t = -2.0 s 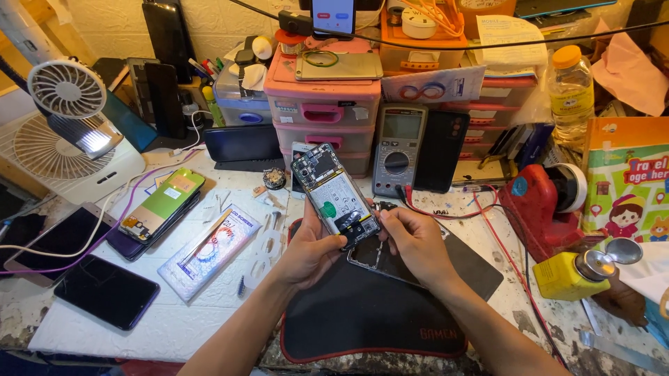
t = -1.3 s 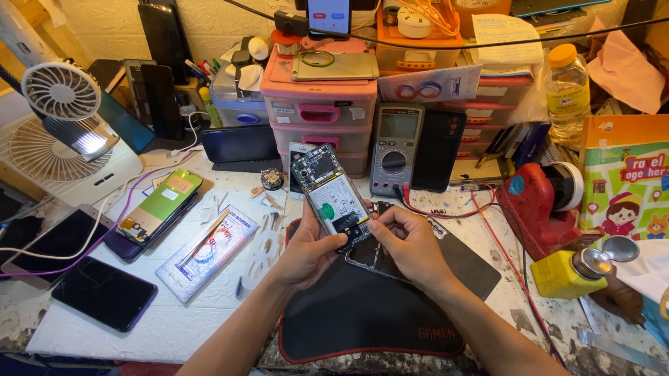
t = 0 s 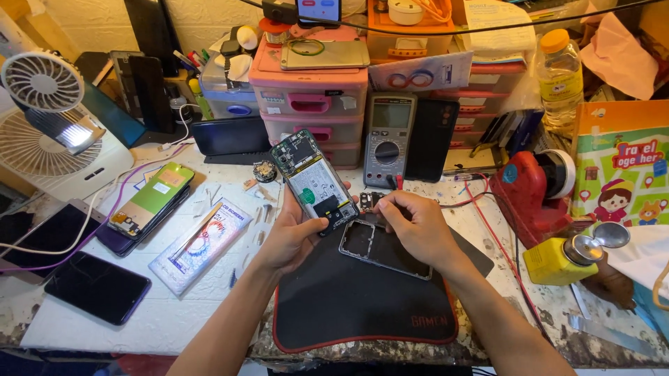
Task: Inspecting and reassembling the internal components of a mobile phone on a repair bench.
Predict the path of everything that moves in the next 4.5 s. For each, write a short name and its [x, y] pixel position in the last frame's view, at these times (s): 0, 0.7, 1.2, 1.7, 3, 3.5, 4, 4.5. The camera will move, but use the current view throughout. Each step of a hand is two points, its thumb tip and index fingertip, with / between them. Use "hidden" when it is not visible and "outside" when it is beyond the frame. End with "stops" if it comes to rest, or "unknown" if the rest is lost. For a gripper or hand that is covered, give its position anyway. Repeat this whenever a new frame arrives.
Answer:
opened smartphone with exposed battery: [315, 182] [287, 169] [291, 169] [281, 168] [267, 169] [284, 182] [299, 189] [305, 194]
hollow phone midframe: [385, 250] [385, 250] [385, 250] [349, 244] [382, 237] [446, 235] stops
left hand: [328, 224]/[305, 167] [305, 208]/[277, 153] [310, 210]/[273, 155] [298, 211]/[278, 154] [274, 198]/[260, 150] [278, 192]/[278, 158] [294, 196]/[298, 165] [299, 200]/[305, 168]
right hand: [384, 199]/[374, 212] [417, 225]/[386, 229] unknown

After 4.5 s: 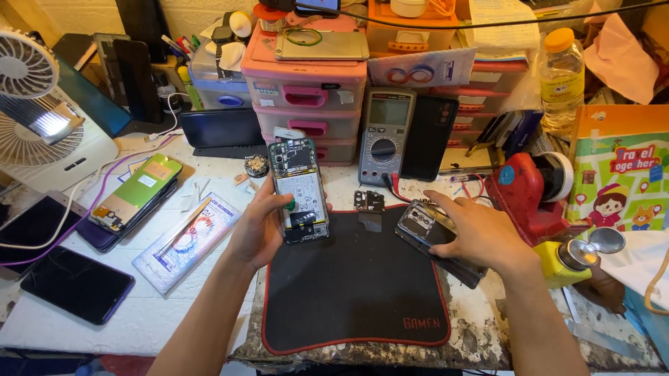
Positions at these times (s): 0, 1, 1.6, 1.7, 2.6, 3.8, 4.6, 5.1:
opened smartphone with exposed battery: [299, 190] [316, 202] [318, 206] [321, 208] [345, 230] [341, 232] stops
black motherboard cover plate: [369, 203] [368, 202] [366, 198] [373, 188] [350, 198] stops
left hand: [293, 197]/[299, 164] [283, 182]/[315, 179] [290, 185]/[321, 182] [297, 188]/[325, 185] [342, 239]/[350, 205] [328, 204]/[348, 219] stops
right hand: [433, 254]/[430, 194] [387, 206]/[384, 193] [381, 200]/[380, 190] [386, 188]/[384, 179] [365, 192]/[368, 184] [359, 191]/[369, 179] [360, 194]/[365, 185] [358, 192]/[362, 183]

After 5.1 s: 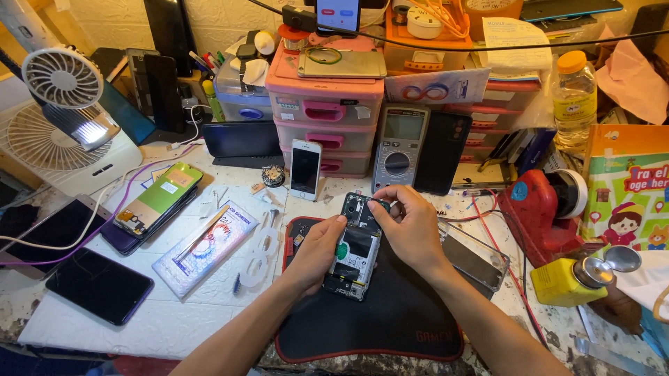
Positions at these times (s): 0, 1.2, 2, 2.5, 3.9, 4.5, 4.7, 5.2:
opened smartphone with exposed battery: [355, 247] [365, 265] [361, 275] [364, 277] [369, 280] stops
black motherboard cover plate: [362, 213] [346, 257] [339, 269] stops
left hand: [348, 215]/[365, 233] [263, 178]/[277, 169] [255, 184]/[253, 173] [263, 188]/[257, 171] [296, 186]/[305, 176] [254, 174]/[261, 157] [247, 166]/[247, 149] [253, 201]/[235, 214]
right hand: [373, 204]/[377, 195] [370, 297]/[371, 242] [369, 308]/[364, 242] [371, 307]/[374, 246] [519, 175]/[519, 170] [477, 204]/[458, 189] [482, 192]/[481, 172] [484, 198]/[470, 187]

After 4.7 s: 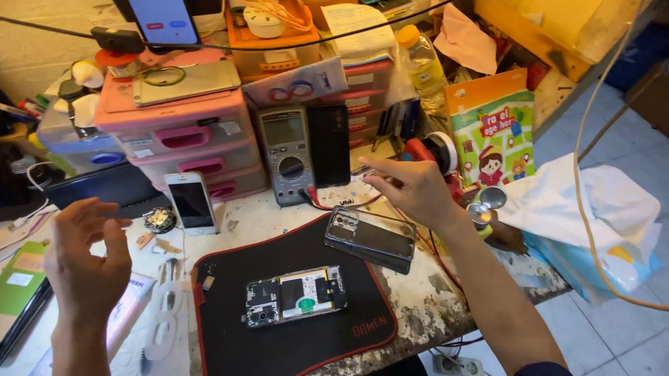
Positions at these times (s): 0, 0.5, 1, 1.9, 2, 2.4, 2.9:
small precision screwdriver: [164, 274] [164, 274] [186, 253] [223, 218] [238, 207] [233, 226] [230, 238]
translucent white plastic strip with holes: [163, 322] [163, 322] [163, 322] [163, 322] [163, 322] [171, 338] [109, 326]
left hand: [115, 223]/[107, 203] [141, 258]/[122, 281] [178, 250]/[160, 258] [173, 246]/[173, 231] [177, 269]/[180, 257] [189, 305]/[180, 274] [110, 291]/[117, 289]
right hand: [373, 177]/[366, 158] [380, 180]/[365, 174] [362, 192]/[348, 193] [202, 236]/[192, 169] [220, 227]/[209, 166] [220, 246]/[202, 208] [218, 261]/[201, 234]

